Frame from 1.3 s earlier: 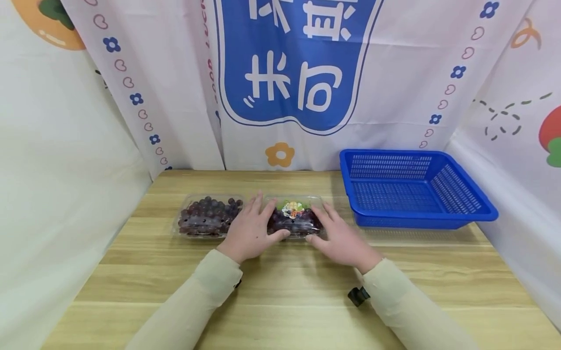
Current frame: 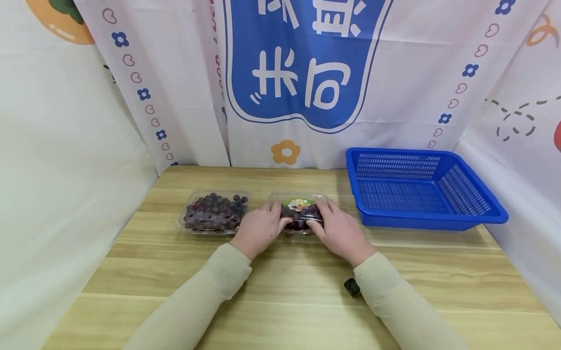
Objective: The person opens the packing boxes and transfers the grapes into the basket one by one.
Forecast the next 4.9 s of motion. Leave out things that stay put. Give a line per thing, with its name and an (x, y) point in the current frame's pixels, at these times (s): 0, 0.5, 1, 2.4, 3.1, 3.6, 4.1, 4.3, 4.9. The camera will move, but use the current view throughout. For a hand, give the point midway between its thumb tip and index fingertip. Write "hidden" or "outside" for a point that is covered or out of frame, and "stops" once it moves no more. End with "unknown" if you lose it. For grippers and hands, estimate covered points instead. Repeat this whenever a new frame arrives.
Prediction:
left hand: (277, 213) (277, 218) (279, 213) (267, 206) stops
right hand: (303, 210) (306, 210) (309, 212) (296, 199) (281, 215) (273, 218) (277, 215) (278, 214) (281, 200)

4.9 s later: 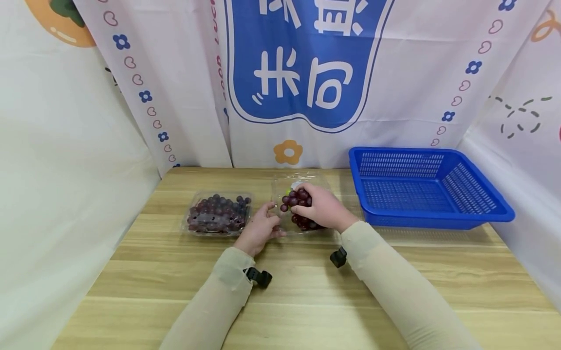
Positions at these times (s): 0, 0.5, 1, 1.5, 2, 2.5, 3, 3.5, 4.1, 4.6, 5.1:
bunch of red grapes: (303, 209) (307, 205) (321, 189) (358, 154) (380, 162) (377, 187) (373, 189) stops
right hand: (284, 200) (290, 191) (312, 162) (350, 125) (374, 135) (368, 163) (364, 160) (370, 144) (317, 158) (290, 189) (279, 209)

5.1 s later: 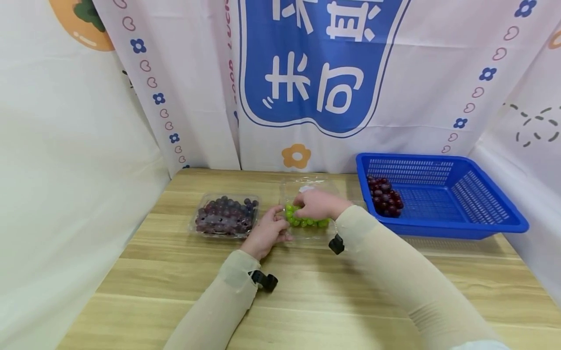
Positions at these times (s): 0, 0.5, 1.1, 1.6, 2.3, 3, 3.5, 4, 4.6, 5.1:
bunch of green grapes: (307, 217) (306, 218) (306, 220) (314, 218) (354, 174) (406, 170) (414, 182) (408, 186) (406, 192) (405, 195)
right hand: (287, 211) (288, 219) (289, 220) (294, 216) (328, 169) (386, 161) (398, 174) (394, 179) (395, 172) (398, 166)

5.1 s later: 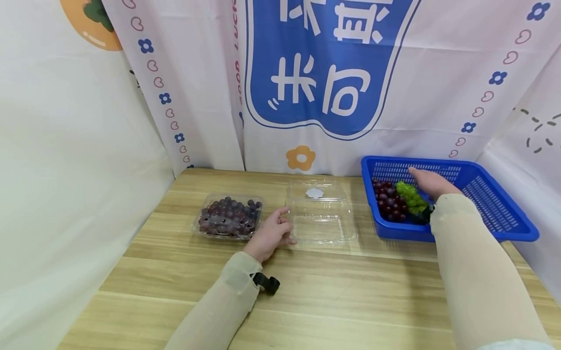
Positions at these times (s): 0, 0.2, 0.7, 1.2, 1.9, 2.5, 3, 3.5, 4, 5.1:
left hand: (283, 216) (284, 216) (282, 210) (278, 198) (222, 179) (201, 205) (204, 222) (197, 218) (194, 209) (195, 212)
right hand: (405, 169) (405, 162) (386, 147) (348, 153) (277, 195) (232, 220) (232, 219) (234, 216) (231, 207) (213, 218)

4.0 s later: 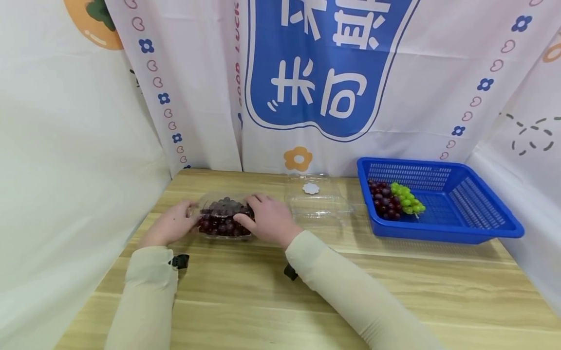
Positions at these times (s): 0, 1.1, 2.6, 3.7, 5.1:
plain clear plastic clamshell box: (225, 215) (234, 210) stops
bunch of red grapes: (223, 225) (220, 221) (222, 218) (226, 216) (234, 192)
right hand: (232, 207) (213, 217) (220, 217) (221, 208) (231, 177)

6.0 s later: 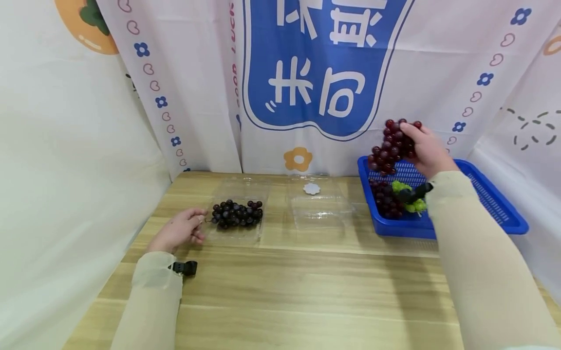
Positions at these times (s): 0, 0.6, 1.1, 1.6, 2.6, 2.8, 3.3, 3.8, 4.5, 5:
bunch of red grapes: (393, 147) (451, 191) (446, 200) (441, 201) (430, 202) stops
right hand: (389, 126) (437, 165) (444, 177) unknown

